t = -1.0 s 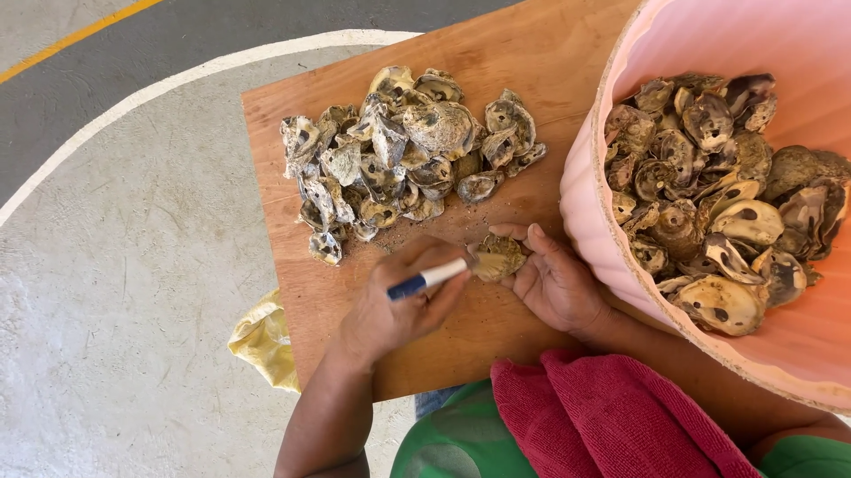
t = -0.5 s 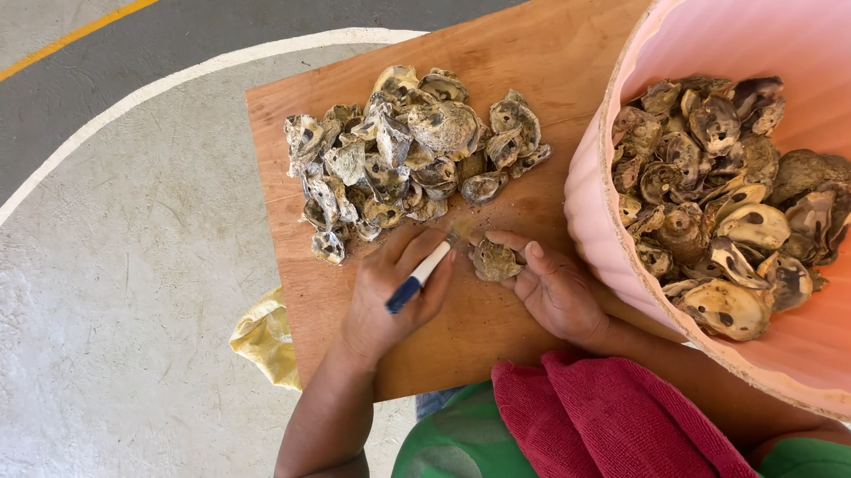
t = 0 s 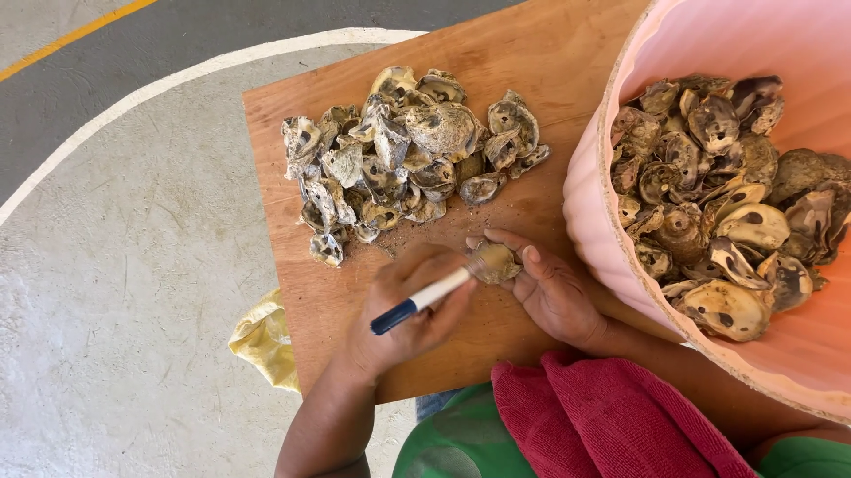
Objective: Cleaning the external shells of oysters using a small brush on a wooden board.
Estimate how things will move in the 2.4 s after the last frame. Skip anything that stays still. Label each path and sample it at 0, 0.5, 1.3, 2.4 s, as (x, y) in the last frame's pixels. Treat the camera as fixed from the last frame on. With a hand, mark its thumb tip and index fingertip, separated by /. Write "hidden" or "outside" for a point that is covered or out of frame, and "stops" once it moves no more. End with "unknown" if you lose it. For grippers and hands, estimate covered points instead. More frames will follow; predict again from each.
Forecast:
small brush with blue and white handle: (436, 289) (447, 284) (426, 261) (426, 264)
small round oyster shell: (495, 263) (497, 267) (500, 268) (486, 229)
left hand: (467, 274)/(459, 260) (479, 284)/(473, 271) (457, 262)/(449, 252) (444, 259)/(439, 245)
right hand: (534, 250)/(487, 236) (535, 244)/(488, 237) (537, 239)/(493, 234) (535, 347)/(527, 295)

